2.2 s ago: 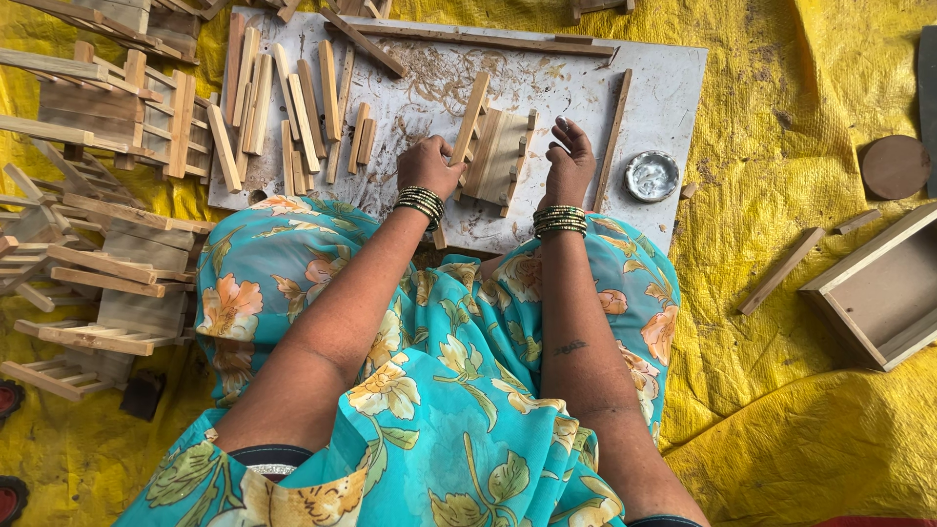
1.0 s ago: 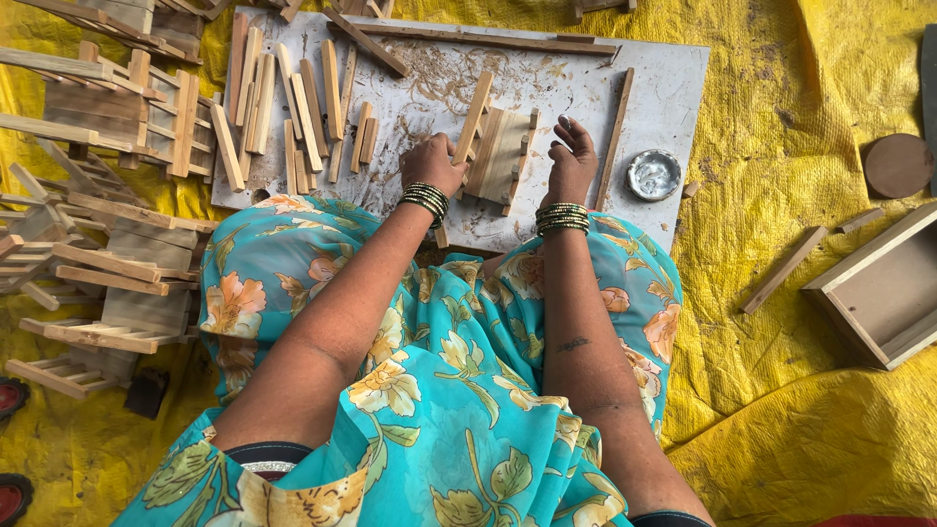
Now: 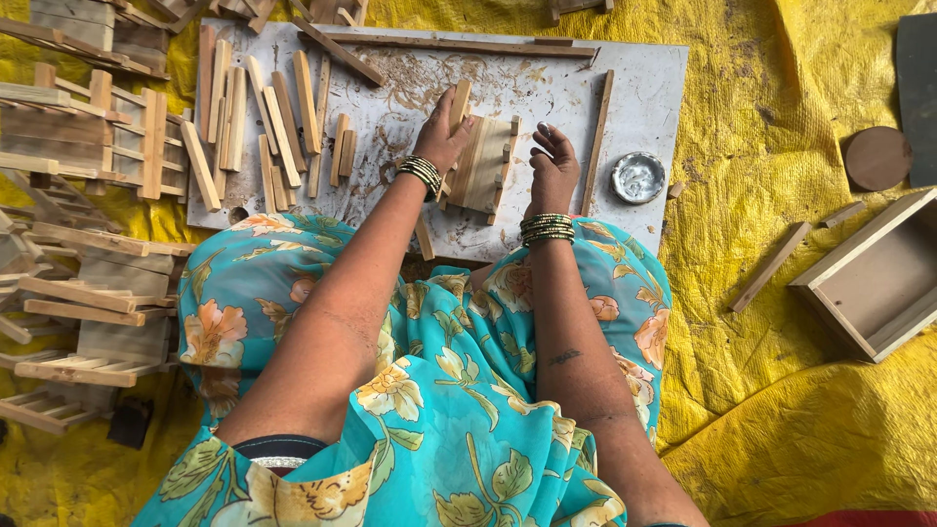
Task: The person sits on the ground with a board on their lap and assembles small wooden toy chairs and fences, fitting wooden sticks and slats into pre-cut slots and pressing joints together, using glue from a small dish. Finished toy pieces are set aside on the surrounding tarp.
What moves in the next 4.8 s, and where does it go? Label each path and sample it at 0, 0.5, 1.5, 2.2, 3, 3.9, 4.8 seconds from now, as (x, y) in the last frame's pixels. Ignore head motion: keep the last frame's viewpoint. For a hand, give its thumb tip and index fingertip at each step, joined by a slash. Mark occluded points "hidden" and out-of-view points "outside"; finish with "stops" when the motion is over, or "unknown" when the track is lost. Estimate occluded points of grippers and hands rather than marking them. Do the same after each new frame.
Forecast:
left hand: (482, 108)/(460, 70) (476, 110)/(465, 86) (464, 138)/(474, 103) (476, 145)/(479, 109) stops
right hand: (536, 156)/(544, 123) (535, 161)/(542, 128) (487, 155)/(512, 116) stops

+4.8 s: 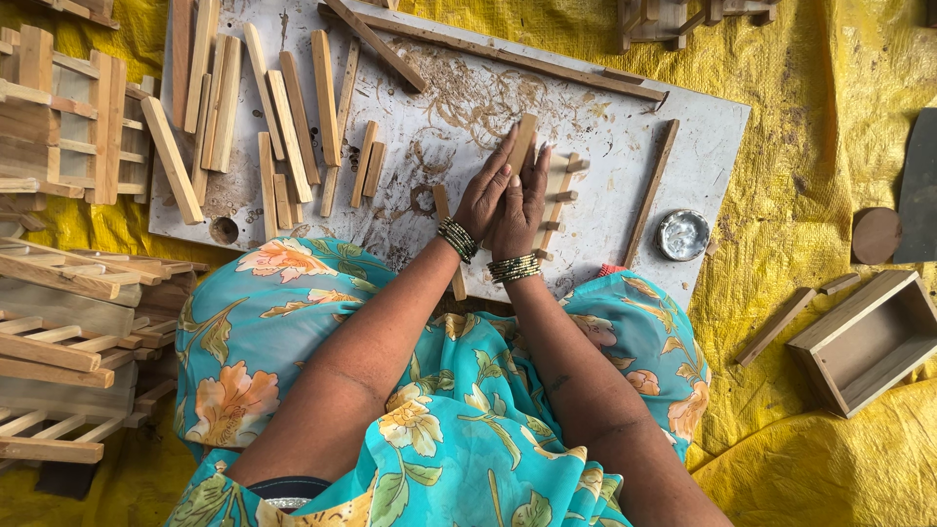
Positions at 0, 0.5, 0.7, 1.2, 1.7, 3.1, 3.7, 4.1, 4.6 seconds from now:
left hand: (506, 165)/(514, 128) (509, 165)/(513, 127) (509, 165)/(512, 127) (486, 151)/(494, 109) (413, 162)/(422, 128) (330, 167)/(343, 160) (344, 174)/(356, 171) (347, 174)/(360, 173) (351, 176)/(363, 175)
right hand: (517, 179)/(547, 146) (518, 179)/(548, 142) (518, 177)/(549, 142) (547, 174)/(589, 133) (648, 187)/(687, 164) (701, 247)/(714, 209) (642, 239)/(684, 202) (647, 233)/(688, 206) (651, 233)/(692, 204)

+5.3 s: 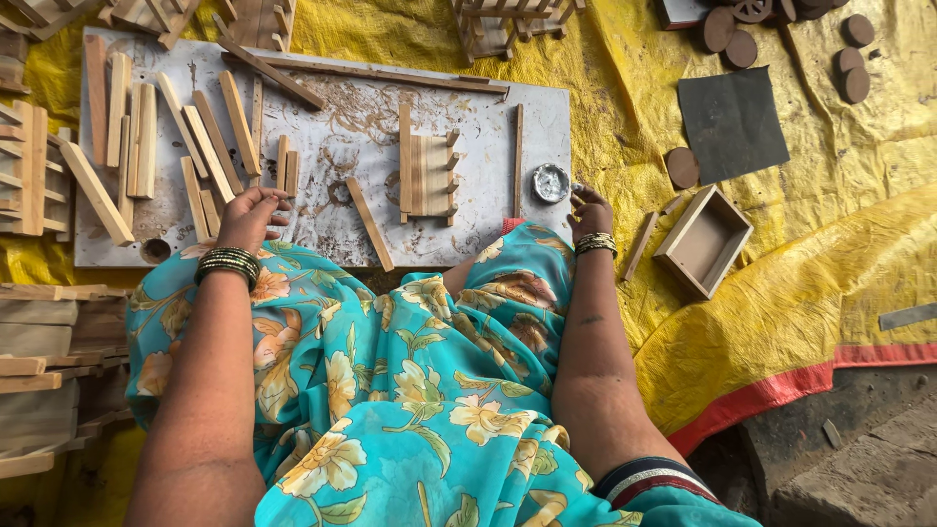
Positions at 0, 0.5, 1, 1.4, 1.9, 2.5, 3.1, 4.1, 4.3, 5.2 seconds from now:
left hand: (277, 192)/(289, 193) (293, 185)/(303, 189) (297, 199)/(308, 203) (295, 201)/(306, 205) (294, 201)/(305, 205) (288, 202)/(299, 204) (281, 201)/(292, 206) (290, 200)/(301, 204) (292, 200)/(303, 204) (300, 203)/(309, 208)
right hand: (573, 201)/(575, 177) (513, 176)/(505, 134) (488, 177)/(462, 130) (488, 173)/(457, 138) (490, 170)/(467, 138) (522, 167)/(517, 141) (526, 202)/(541, 176) (538, 196)/(549, 180) (561, 193)/(562, 171) (491, 178)/(465, 158)

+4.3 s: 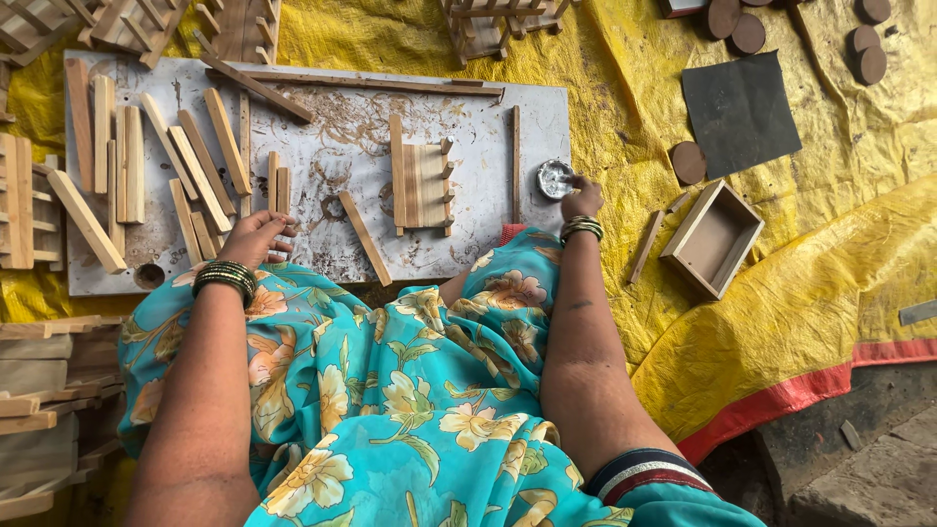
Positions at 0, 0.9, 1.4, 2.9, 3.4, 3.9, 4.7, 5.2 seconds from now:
right hand: (563, 194)/(563, 171) (489, 182)/(461, 163) (490, 183)/(464, 168) (494, 200)/(457, 182) (488, 210)/(458, 183) (492, 210)/(464, 179) (494, 196)/(464, 168) (492, 214)/(453, 192)

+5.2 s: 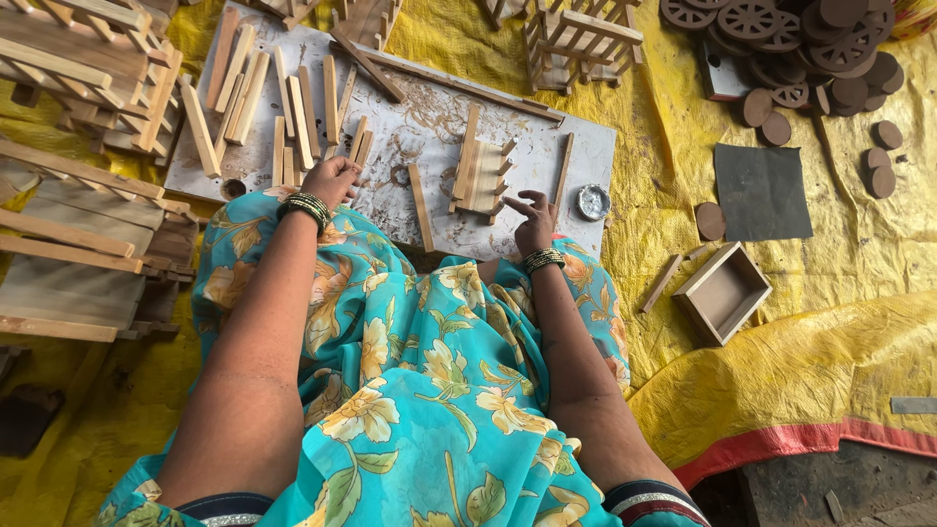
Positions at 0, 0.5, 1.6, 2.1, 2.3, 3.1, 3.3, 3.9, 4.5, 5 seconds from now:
light wooden stick: (420, 206) (420, 206) (420, 206) (420, 206) (420, 206) (420, 206) (420, 206) (416, 204) (401, 208) (395, 171)
left hand: (362, 164)/(367, 167) (362, 167)/(366, 167) (364, 171)/(363, 168) (360, 172)/(361, 169) (360, 173)/(360, 170) (359, 172)/(360, 170) (360, 171)/(360, 169) (430, 220)/(393, 207) (404, 219)/(387, 220) (393, 194)/(384, 183)
right hand: (530, 222)/(501, 194) (516, 230)/(499, 200) (522, 223)/(498, 206) (526, 217)/(502, 191) (528, 219)/(501, 186) (522, 218)/(498, 190) (525, 214)/(507, 186) (541, 196)/(555, 169) (542, 185)/(555, 163) (548, 186)/(560, 165)

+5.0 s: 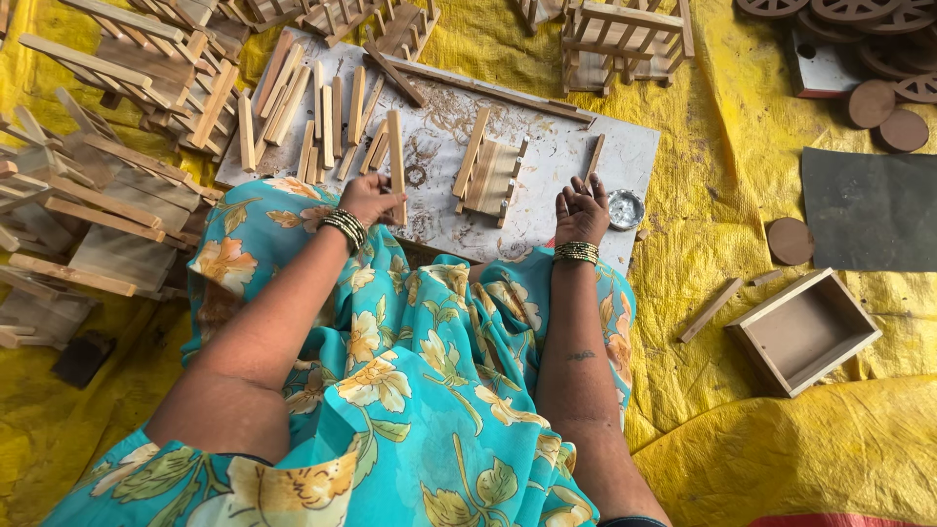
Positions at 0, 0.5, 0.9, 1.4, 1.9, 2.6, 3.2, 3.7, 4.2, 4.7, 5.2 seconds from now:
light wooden stick: (397, 167) (408, 165) (410, 159) (446, 151) (438, 160) (433, 178) (469, 174) (574, 182) (540, 164) (547, 171) (545, 171)
left hand: (409, 194)/(404, 184) (420, 185)/(419, 184) (414, 172)/(415, 169) (451, 162)/(452, 159) (443, 174)/(444, 168) (450, 208)/(450, 201) (488, 211)/(487, 213) (516, 305)/(517, 296) (521, 313)/(522, 305) stops
right hand: (578, 193)/(594, 170) (559, 195)/(577, 173) (539, 191)/(547, 175) (548, 174)/(541, 173) (551, 169)/(543, 165) (469, 220)/(490, 182) (482, 226)/(506, 199) (567, 208)/(606, 201) (542, 197)/(568, 183) (548, 205)/(573, 193) (547, 204)/(570, 193)

